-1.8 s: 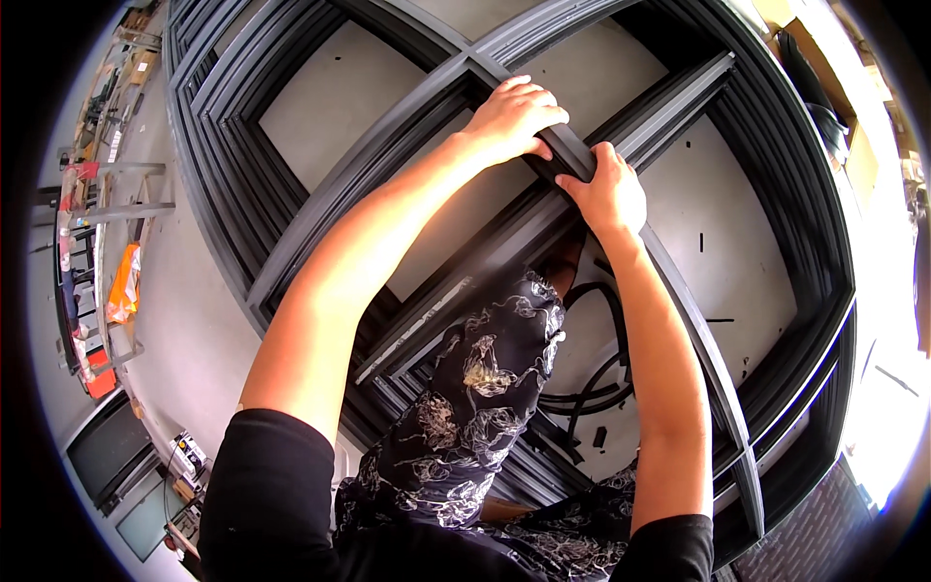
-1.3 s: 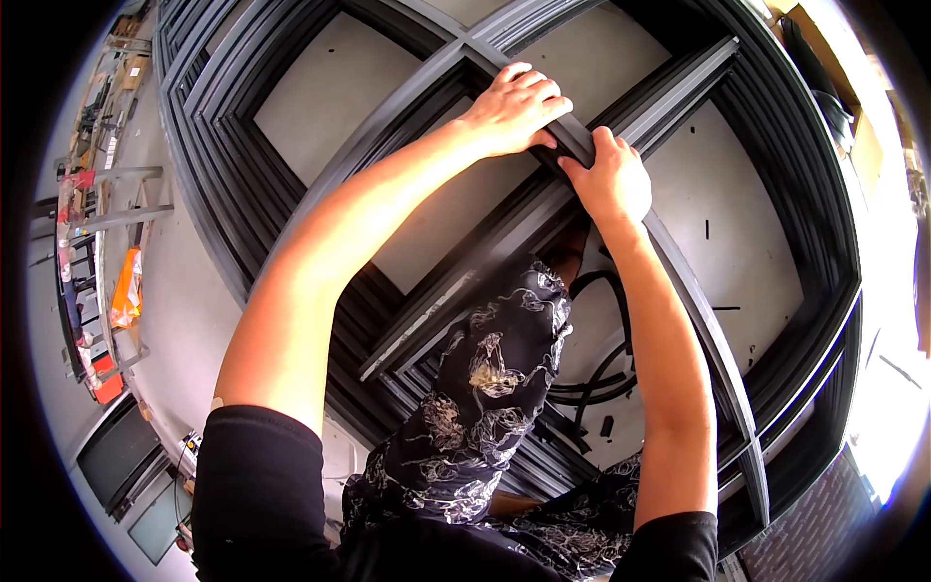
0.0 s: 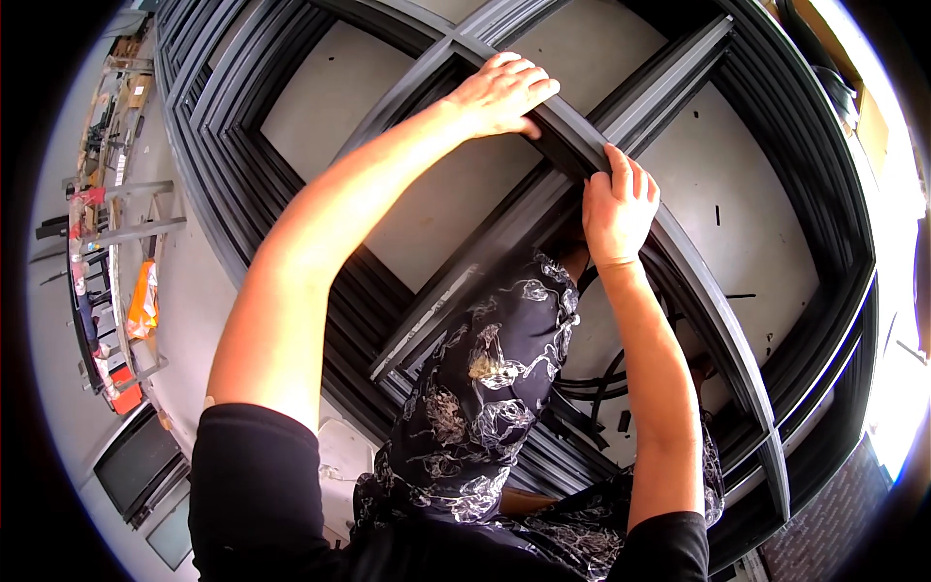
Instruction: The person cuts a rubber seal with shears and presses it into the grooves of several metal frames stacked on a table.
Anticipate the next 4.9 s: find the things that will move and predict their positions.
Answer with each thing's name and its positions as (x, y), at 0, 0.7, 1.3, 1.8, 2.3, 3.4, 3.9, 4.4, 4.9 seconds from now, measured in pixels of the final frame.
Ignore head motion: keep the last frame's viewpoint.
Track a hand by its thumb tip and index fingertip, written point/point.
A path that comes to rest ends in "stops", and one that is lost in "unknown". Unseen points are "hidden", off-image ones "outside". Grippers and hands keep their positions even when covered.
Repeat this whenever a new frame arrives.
left hand: (531, 119)/(550, 87) (513, 96)/(537, 82) (494, 70)/(512, 62) (476, 69)/(493, 51) (539, 134)/(556, 91) (567, 164)/(589, 124) (568, 164)/(586, 124) (583, 185)/(607, 144) (587, 181)/(606, 144)
right hand: (597, 185)/(600, 183) (595, 189)/(599, 187) (595, 185)/(598, 184) (593, 186)/(595, 184) (593, 182)/(596, 180) (622, 225)/(603, 230) (622, 223)/(615, 221) stops

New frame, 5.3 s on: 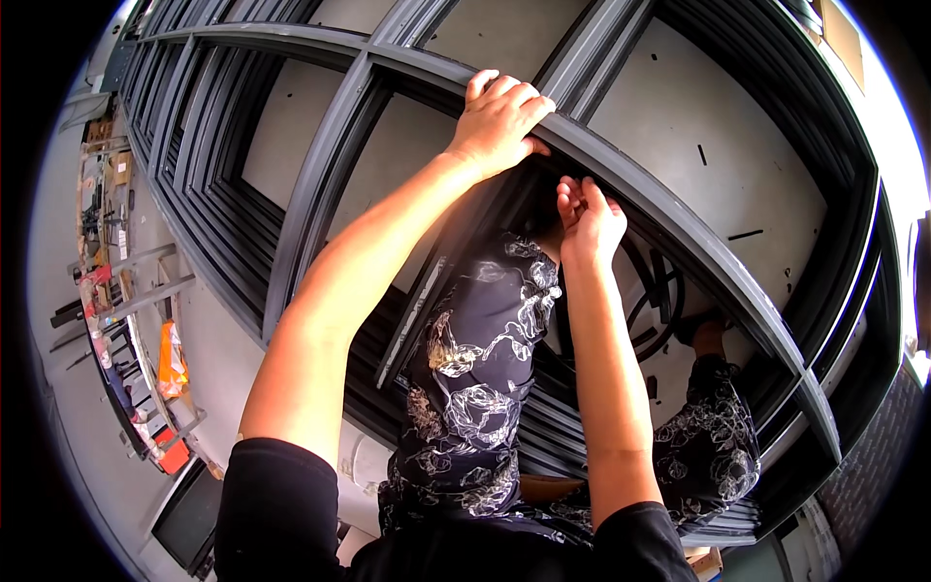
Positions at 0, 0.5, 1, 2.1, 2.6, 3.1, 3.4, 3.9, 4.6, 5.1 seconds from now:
left hand: (541, 146)/(548, 107) (569, 159)/(582, 127) (596, 179)/(600, 137) (597, 179)/(601, 138) (607, 184)/(599, 138) (515, 125)/(506, 79) (529, 132)/(515, 82) (481, 102)/(487, 67) (483, 149)/(477, 102) (487, 335)/(472, 301)
right hand: (590, 176)/(582, 178) (588, 172)/(577, 181) (632, 208)/(661, 181) (637, 210)/(661, 183) (628, 203)/(659, 187) (579, 164)/(607, 146) (568, 155)/(607, 148) (568, 156)/(608, 147) (561, 158)/(596, 139) (633, 202)/(657, 187)

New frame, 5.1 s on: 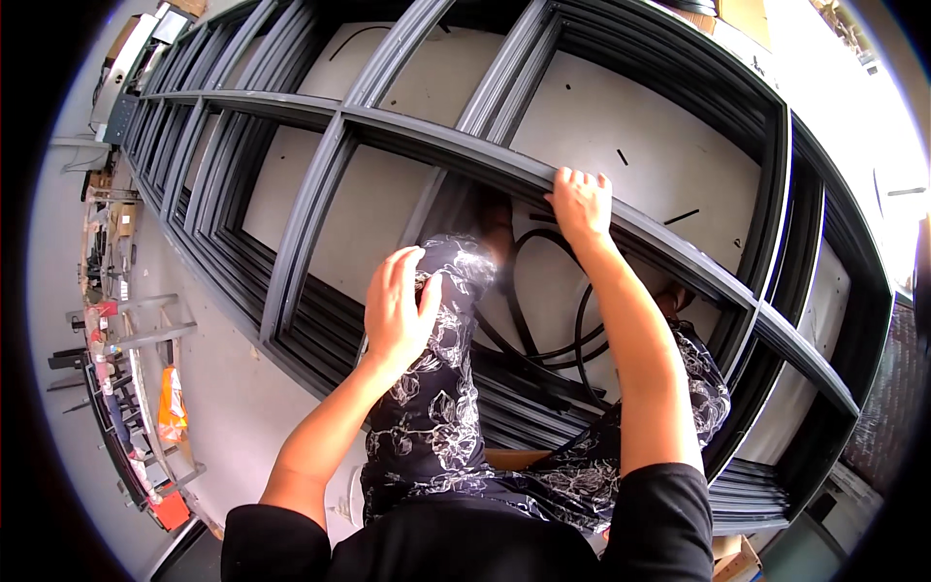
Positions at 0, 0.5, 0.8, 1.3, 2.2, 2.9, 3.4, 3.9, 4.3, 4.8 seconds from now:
yellow and orange handled shears: hidden (628, 527) (628, 527) (628, 527) (628, 527) (628, 527) (628, 527) (628, 527) (623, 516) (652, 517)
long black rubber seal strip: hidden hidden hidden hidden (533, 338) (530, 346) (607, 326) (707, 456) (690, 466) (666, 459)
left hand: (433, 278)/(420, 253) (444, 279)/(434, 259) (443, 279)/(439, 260) (437, 274)/(435, 257) (429, 278)/(429, 259) (425, 274)/(422, 253) (590, 314)/(615, 307) (727, 440)/(719, 418) (684, 472)/(682, 460) (676, 477)/(659, 475)
right hand: (552, 197)/(568, 180) (652, 255)/(672, 233) (508, 178)/(531, 165) (506, 165)/(511, 159) (554, 295)/(555, 296) (542, 316)/(551, 311) (563, 396)/(592, 395) (639, 491)/(661, 482) (628, 513)/(647, 522) (646, 516)/(663, 518)

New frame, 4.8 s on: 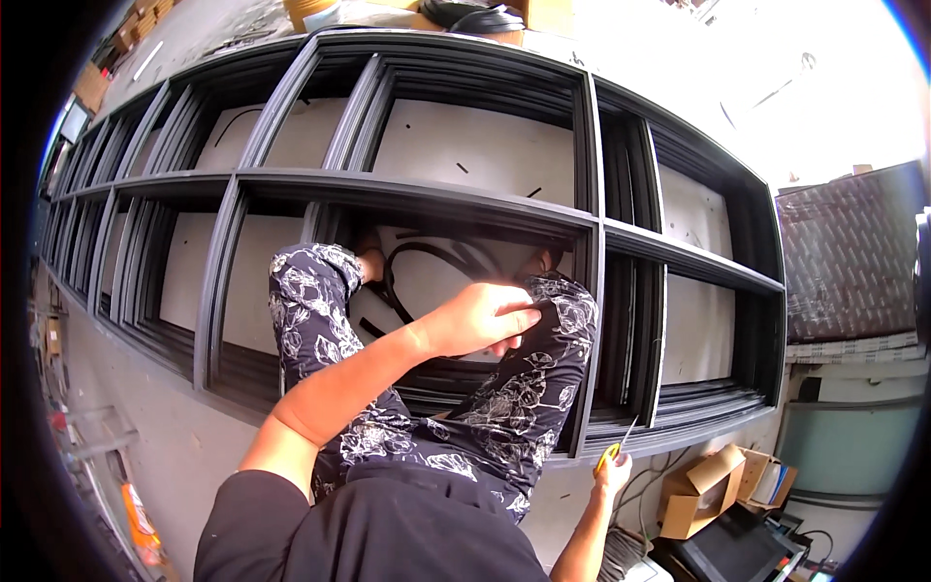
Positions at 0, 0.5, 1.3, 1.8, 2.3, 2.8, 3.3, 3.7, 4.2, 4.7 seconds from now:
yellow and orange handled shears: (614, 451) (568, 435) (555, 426) (551, 435) (523, 393) (483, 371) (522, 435) (503, 432) (509, 432) (526, 426)
long black rubber seal strip: (521, 310) (486, 366) (464, 383) (461, 385) (489, 384) (451, 348) (427, 335) (436, 344) (441, 347) (444, 341)
left hand: (538, 319)/(529, 332) (487, 368)/(486, 358) (465, 383)/(466, 374) (459, 384)/(461, 379) (487, 407)/(489, 390) (439, 333)/(454, 356) (435, 368)/(439, 353) (444, 379)/(444, 361) (444, 380)/(453, 366) (453, 368)/(453, 367)
right hand: (606, 452)/(627, 448) (558, 460)/(553, 435) (548, 451)/(538, 432) (534, 463)/(542, 441) (499, 404)/(501, 378) (459, 373)/(468, 355) (509, 463)/(506, 438) (492, 461)/(493, 441) (493, 460)/(504, 442) (513, 443)/(523, 430)

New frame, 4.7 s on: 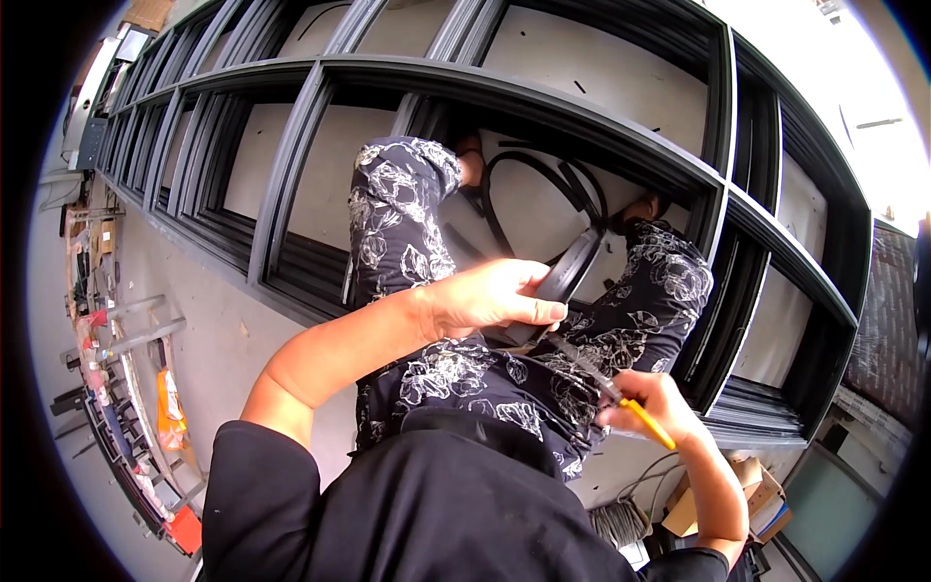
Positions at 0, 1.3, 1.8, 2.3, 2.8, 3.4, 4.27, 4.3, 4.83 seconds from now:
yellow and orange handled shears: (618, 397) (651, 321) (727, 390) (719, 400) (731, 381) (723, 368) (687, 366) (685, 365) (770, 351)
long black rubber seal strip: (561, 279) (755, 90) (654, 277) (623, 314) (663, 241) (667, 236) (648, 247) (647, 247) (662, 299)
left hand: (569, 317)/(566, 314) (762, 117)/(743, 138) (644, 286)/(620, 272) (606, 319)/(610, 300) (662, 261)/(669, 247) (667, 257)/(672, 227) (652, 258)/(651, 266) (653, 261)/(652, 270) (665, 311)/(655, 321)
right hand: (599, 413)/(611, 398) (613, 306)/(638, 284) (666, 413)/(699, 348) (674, 431)/(703, 377) (664, 398)/(709, 345) (651, 378)/(695, 325) (624, 370)/(665, 346) (622, 371)/(662, 347) (697, 337)/(714, 295)

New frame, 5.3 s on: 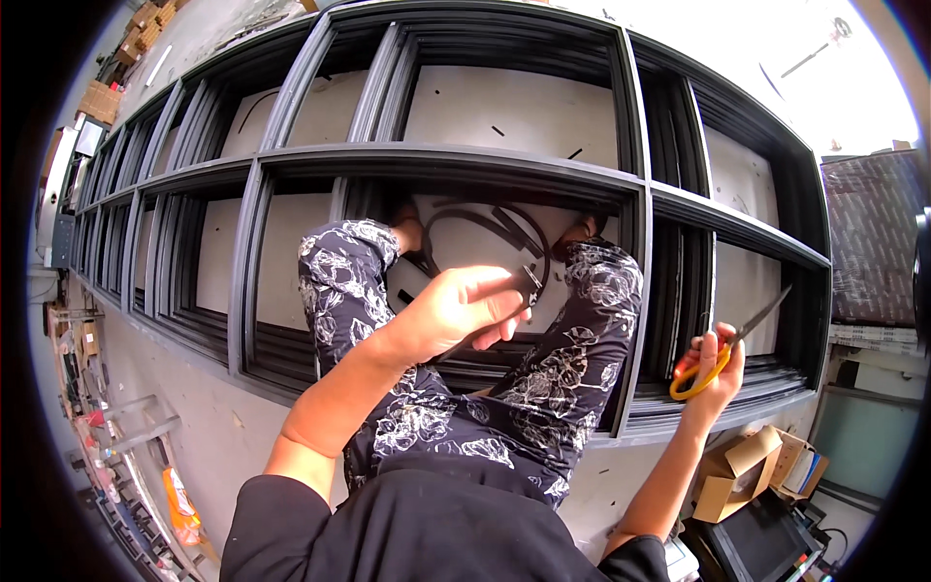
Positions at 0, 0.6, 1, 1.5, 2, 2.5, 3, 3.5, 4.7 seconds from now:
yellow and orange handled shears: (723, 351) (617, 442) (607, 443) (607, 443) hidden hidden hidden hidden hidden
long black rubber seal strip: (519, 287) (547, 270) (507, 202) (130, 176) (255, 162) (272, 216) (278, 209) (282, 205) (284, 201)
left hand: (526, 301)/(526, 318) (555, 269)/(555, 284) (515, 209)/(531, 209) unknown
right hand: (703, 338)/(709, 332) (598, 438)/(625, 437) (632, 410)/(654, 394) (204, 187)/(207, 158) (239, 205)/(232, 211) (270, 232)/(264, 249) (275, 229)/(272, 246) (278, 240)/(273, 248) (266, 363)/(265, 353)

